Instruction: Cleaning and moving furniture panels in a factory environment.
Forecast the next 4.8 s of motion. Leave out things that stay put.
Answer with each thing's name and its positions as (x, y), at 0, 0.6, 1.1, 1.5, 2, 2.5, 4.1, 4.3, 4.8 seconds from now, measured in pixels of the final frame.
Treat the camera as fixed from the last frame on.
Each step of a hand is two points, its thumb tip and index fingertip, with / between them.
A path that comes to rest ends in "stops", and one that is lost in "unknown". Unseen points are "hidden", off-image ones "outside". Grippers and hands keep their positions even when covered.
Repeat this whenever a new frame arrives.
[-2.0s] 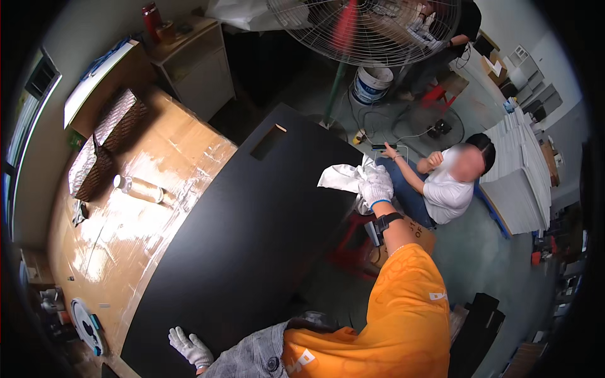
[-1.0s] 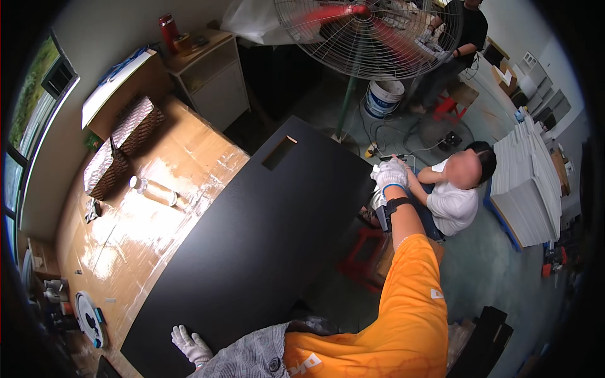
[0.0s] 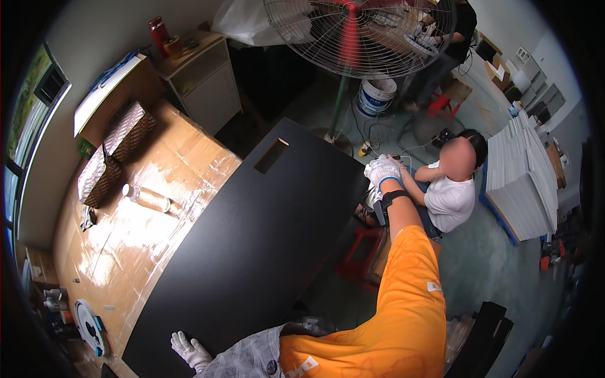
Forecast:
white cleaning cloth: (372, 180) (395, 184) (393, 186) (394, 185) (384, 201) (356, 251) (192, 341) (175, 318) (120, 261)
right hand: (368, 172)/(371, 170) (387, 178)/(396, 171) (387, 176)/(393, 172) (385, 173)/(391, 172) (382, 182)/(389, 182) (355, 221)/(364, 222) (198, 330)/(190, 309) (183, 314)/(176, 299) (122, 264)/(118, 246)

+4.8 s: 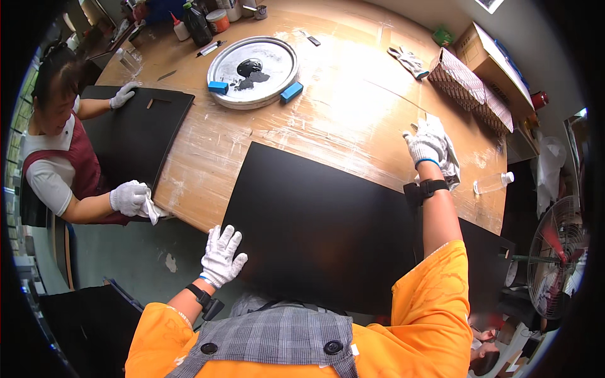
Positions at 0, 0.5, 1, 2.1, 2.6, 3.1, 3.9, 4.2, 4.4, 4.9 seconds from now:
blue sponge block: (291, 92) (297, 92) (279, 102) (187, 254) (186, 271) (189, 273) (183, 264) (188, 268) (189, 262) (197, 241)
left hand: (242, 257)/(238, 235) (243, 264)/(244, 246) (240, 259)/(242, 247) (235, 257)/(246, 256) (236, 260)/(249, 258) (237, 259)/(252, 260) (242, 258)/(253, 251) (240, 258)/(248, 251) stops
right hand: (403, 130)/(419, 121) (288, 94)/(311, 101) (291, 110)/(295, 102) (205, 240)/(195, 226) (200, 261)/(194, 255) (206, 261)/(199, 260) (201, 254)/(189, 246) (211, 256)/(195, 250) (212, 249)/(195, 244) (218, 229)/(201, 223)

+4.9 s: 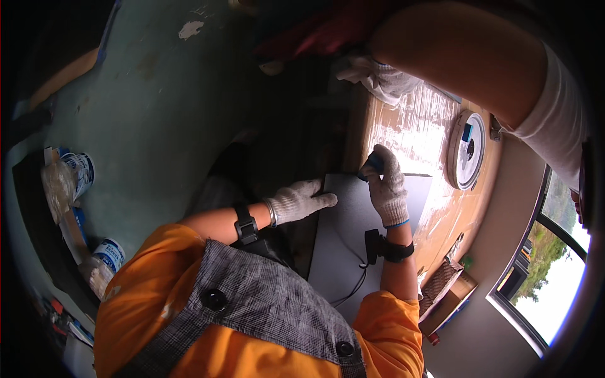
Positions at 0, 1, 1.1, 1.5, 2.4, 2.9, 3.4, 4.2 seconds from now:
blue sponge block: (372, 165) (377, 163) (398, 166) (390, 217) (344, 272) (343, 272) (341, 274) (396, 258)
left hand: (335, 199)/(332, 191) (329, 198)/(322, 187) (326, 197)/(318, 187) (314, 171)/(305, 157) (353, 138)/(340, 132) (351, 150)/(344, 140) (348, 152)/(337, 142) (347, 180)/(326, 167)
right hand: (368, 170)/(373, 147) (373, 170)/(385, 150) (389, 169)/(400, 151) (402, 222)/(400, 216) (346, 279)/(348, 273) (345, 279)/(348, 273) (345, 282)/(349, 275) (402, 265)/(402, 257)

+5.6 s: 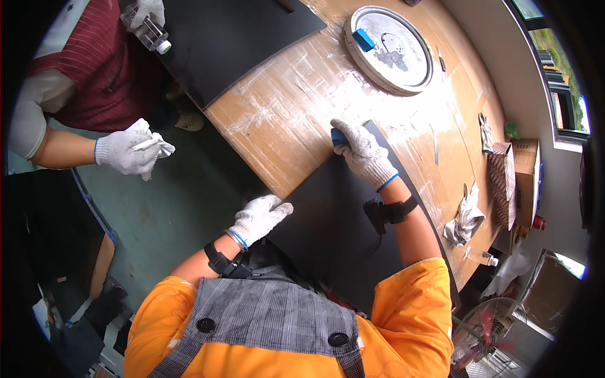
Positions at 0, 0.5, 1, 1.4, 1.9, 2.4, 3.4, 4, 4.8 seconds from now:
blue sponge block: (339, 138) (340, 135) (397, 108) (391, 110) (390, 106) (395, 114) (375, 115) (404, 163) (442, 233)
left hand: (292, 207)/(280, 208) (288, 208)/(277, 207) (287, 207)/(278, 209) (290, 217)/(280, 218) (288, 217)/(281, 220) (285, 214)/(276, 216) (279, 211)/(268, 212) (292, 201)/(282, 195) (317, 230)/(311, 223)
right hand: (347, 148)/(336, 125) (352, 140)/(341, 118) (398, 105)/(403, 96) (394, 101)/(388, 103) (392, 97)/(386, 91) (395, 111)/(400, 99) (373, 119)/(386, 108) (404, 168)/(416, 157) (441, 231)/(449, 222)

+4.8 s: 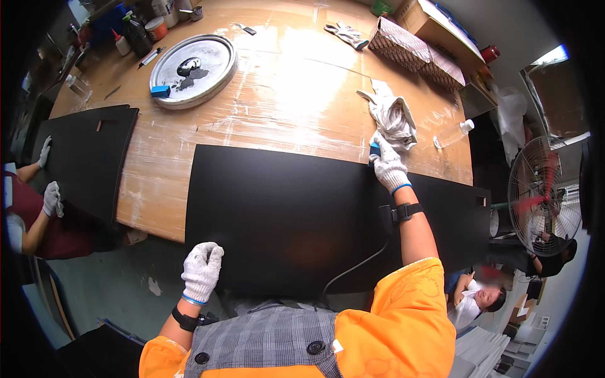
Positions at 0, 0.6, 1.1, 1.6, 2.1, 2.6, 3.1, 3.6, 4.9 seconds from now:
blue sponge block: (374, 152) (387, 155) (415, 162) (426, 165) (439, 169) (447, 171) (466, 175) (475, 179) (480, 187)
left hand: (221, 248)/(216, 247) (318, 226)/(312, 207) (314, 228)/(311, 209) (312, 229)/(310, 209) (310, 228)/(310, 208) (322, 223)/(319, 208) (429, 211)/(429, 197) (422, 211)/(426, 196) (412, 214)/(420, 196)
right hand: (371, 152)/(371, 137) (382, 158)/(383, 141) (411, 166)/(412, 150) (426, 166)/(429, 154) (437, 172)/(441, 160) (448, 173)/(450, 161) (463, 178)/(464, 166) (474, 180)/(475, 170) (483, 185)/(480, 182)

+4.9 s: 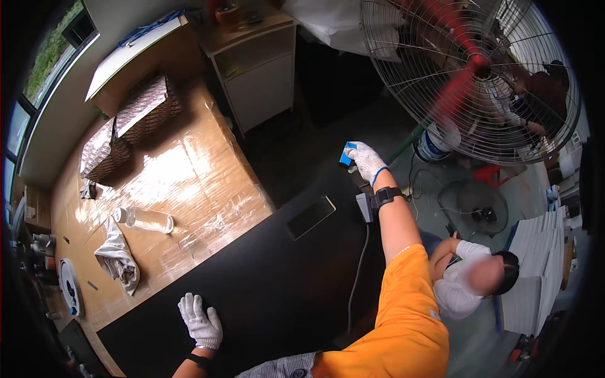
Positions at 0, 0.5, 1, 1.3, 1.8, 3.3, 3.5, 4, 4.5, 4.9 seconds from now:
blue sponge block: (348, 154) (347, 157) (352, 157) (351, 157) (356, 167) (400, 230) (396, 221) (398, 223) (409, 242) (414, 251)
right hand: (346, 151)/(345, 145) (345, 153)/(342, 152) (349, 153)/(350, 150) (350, 156)/(358, 140) (354, 167)/(362, 150) (397, 227)/(405, 213) (396, 222)/(406, 209) (397, 223)/(408, 209) (407, 242)/(418, 228) (411, 251)/(422, 237)

